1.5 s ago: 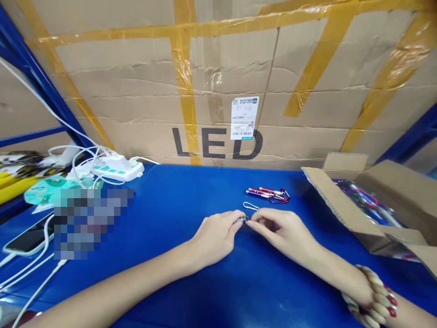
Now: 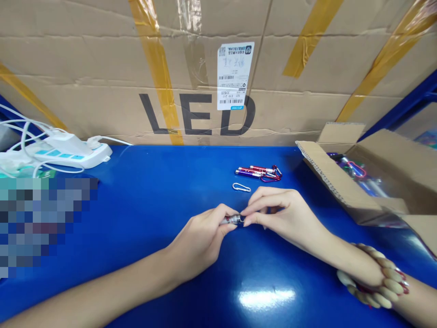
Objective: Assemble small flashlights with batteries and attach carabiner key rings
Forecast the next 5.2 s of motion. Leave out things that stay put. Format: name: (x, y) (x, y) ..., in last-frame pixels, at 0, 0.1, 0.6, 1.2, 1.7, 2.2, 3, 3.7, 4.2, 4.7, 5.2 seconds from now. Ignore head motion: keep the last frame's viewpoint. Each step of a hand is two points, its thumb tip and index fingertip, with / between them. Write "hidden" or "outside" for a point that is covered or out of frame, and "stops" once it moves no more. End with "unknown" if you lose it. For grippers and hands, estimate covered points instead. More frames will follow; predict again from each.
silver mini flashlight: (229, 220) (230, 223) (233, 229) (234, 225) (234, 219) (234, 225) (231, 215) (235, 224) (234, 225) (233, 226) (227, 223)
left hand: (229, 221)/(238, 223) (231, 225)/(235, 229) (232, 227)/(232, 241) (234, 228)/(240, 226) (231, 218)/(239, 226) (234, 225)/(246, 231) (229, 215)/(242, 218) (235, 224)/(248, 229) (233, 225)/(249, 222) (234, 226)/(249, 224) (235, 222)/(245, 215)
right hand: (241, 219)/(241, 218) (240, 219)/(242, 222) (234, 228)/(241, 228) (239, 228)/(242, 225) (239, 222)/(243, 218) (240, 225)/(245, 227) (240, 218)/(243, 211) (254, 222)/(247, 226) (243, 225)/(245, 228) (238, 227)/(243, 226) (240, 223)/(245, 220)

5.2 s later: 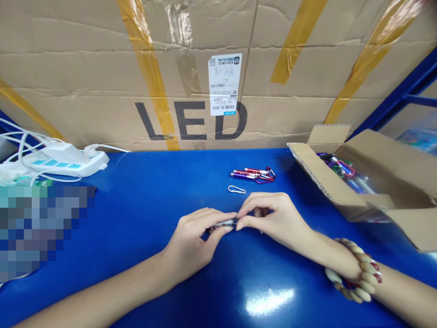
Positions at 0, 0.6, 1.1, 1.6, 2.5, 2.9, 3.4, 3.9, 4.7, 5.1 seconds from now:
silver mini flashlight: (221, 225) (217, 207) (207, 210) (207, 210) (211, 216) (223, 224) (218, 216) (230, 231) (231, 211) (232, 207)
silver carabiner: (236, 190) (236, 190) (237, 199) (230, 216) (233, 225) (235, 210) (233, 203) hidden hidden hidden
silver flashlight end cap: (234, 222) (224, 204) (209, 199) (209, 201) (214, 207) (228, 216) (227, 207) hidden hidden hidden
left hand: (230, 224)/(239, 217) (221, 205)/(226, 210) (228, 202)/(216, 215) (227, 209)/(213, 219) (234, 214)/(217, 226) (237, 225)/(231, 238) (231, 216)/(229, 228) (229, 231)/(235, 236) (223, 217)/(222, 202) (203, 201)/(214, 192)
right hand: (234, 224)/(239, 222) (239, 204)/(235, 192) (243, 203)/(242, 203) (236, 226)/(229, 216) (232, 227)/(230, 231) (244, 216)/(231, 205) (238, 212)/(226, 199) (228, 238)/(221, 232) (234, 209)/(219, 209) (234, 205)/(223, 207)

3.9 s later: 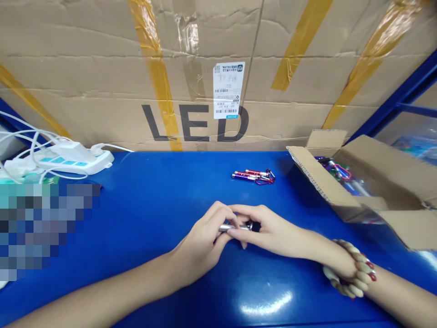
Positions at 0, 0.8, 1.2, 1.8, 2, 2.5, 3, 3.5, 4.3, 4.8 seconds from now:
silver mini flashlight: (232, 227) (233, 209) (234, 205) (240, 206) (238, 207) (222, 204) (218, 211) (210, 212) (215, 215) (218, 218)
silver carabiner: hidden hidden hidden hidden hidden (247, 206) (234, 211) (232, 209) (233, 210) (234, 216)
silver flashlight end cap: hidden hidden hidden hidden hidden (239, 205) (229, 209) (223, 204) (225, 214) (226, 220)
left hand: (231, 228)/(237, 232) (225, 214)/(225, 200) (207, 198)/(218, 191) (208, 200)/(217, 192) (208, 200)/(217, 191) (225, 200)/(221, 209) (235, 212)/(233, 213) (227, 205)/(229, 215) (225, 205)/(219, 225) (226, 210)/(218, 228)
right hand: (230, 233)/(223, 228) (236, 207)/(221, 207) (236, 203)/(225, 205) (235, 206)/(228, 209) (236, 206)/(226, 208) (234, 212)/(225, 193) (235, 208)/(225, 200) (238, 220)/(227, 193) (237, 221)/(224, 202) (237, 224)/(230, 216)

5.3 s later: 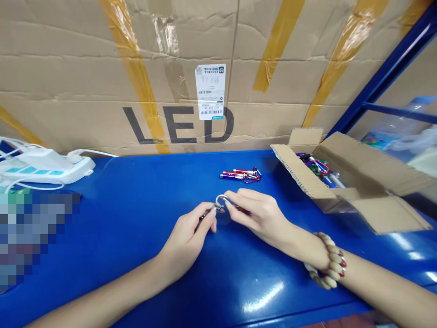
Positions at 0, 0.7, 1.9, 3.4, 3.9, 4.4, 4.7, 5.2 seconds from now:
silver mini flashlight: (207, 214) (209, 223) (204, 206) hidden hidden (204, 211) stops
silver flashlight end cap: (218, 209) (219, 215) (229, 207) stops
left hand: (216, 212)/(219, 225) (221, 220)/(225, 221) (209, 207)/(215, 205) unknown
right hand: (227, 211)/(221, 207) (220, 210)/(217, 213) (239, 196)/(231, 190) (326, 170)/(311, 170) (332, 178)/(322, 177) (319, 185)/(310, 178) (320, 183)/(311, 180) (319, 179)/(309, 179)

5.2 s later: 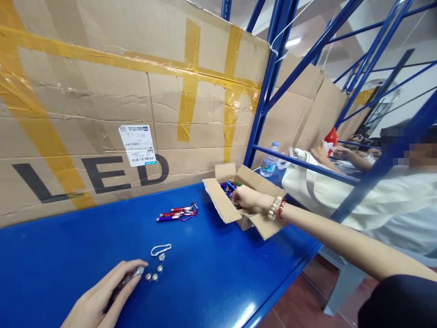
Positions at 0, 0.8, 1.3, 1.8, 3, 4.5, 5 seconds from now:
silver mini flashlight: (130, 276) (132, 278) (130, 281) (110, 263) (111, 265) stops
left hand: (136, 280)/(143, 264) (138, 280)/(148, 268) (134, 282)/(147, 273) (117, 263)/(124, 258) (116, 260)/(125, 260) (118, 259)/(130, 258) (121, 258)/(131, 259)
right hand: (238, 203)/(233, 204) (230, 202)/(234, 202) (229, 202)/(232, 200) (171, 234)/(172, 231) (154, 282)/(151, 265) (141, 294)/(144, 277) (146, 284)/(146, 274)

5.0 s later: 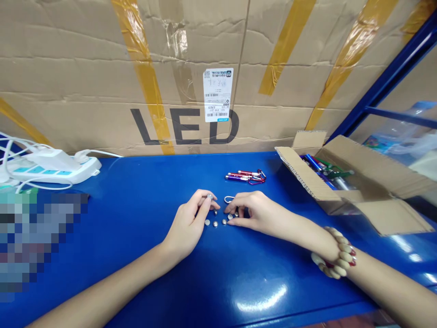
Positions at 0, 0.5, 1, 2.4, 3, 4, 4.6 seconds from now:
silver mini flashlight: (206, 200) (207, 200) (205, 197) (212, 206) (206, 199) (210, 205) (213, 207)
left hand: (212, 197)/(217, 200) (213, 197)/(218, 201) (212, 197)/(213, 196) (216, 206)/(222, 208) (210, 201)/(212, 201) (217, 205)/(218, 204) (219, 209)/(224, 206)
right hand: (228, 224)/(226, 217) (234, 219)/(226, 217) (223, 221)/(218, 213) (230, 213)/(218, 206) (228, 204)/(223, 198) (230, 197)/(227, 195) (228, 209)/(225, 206)

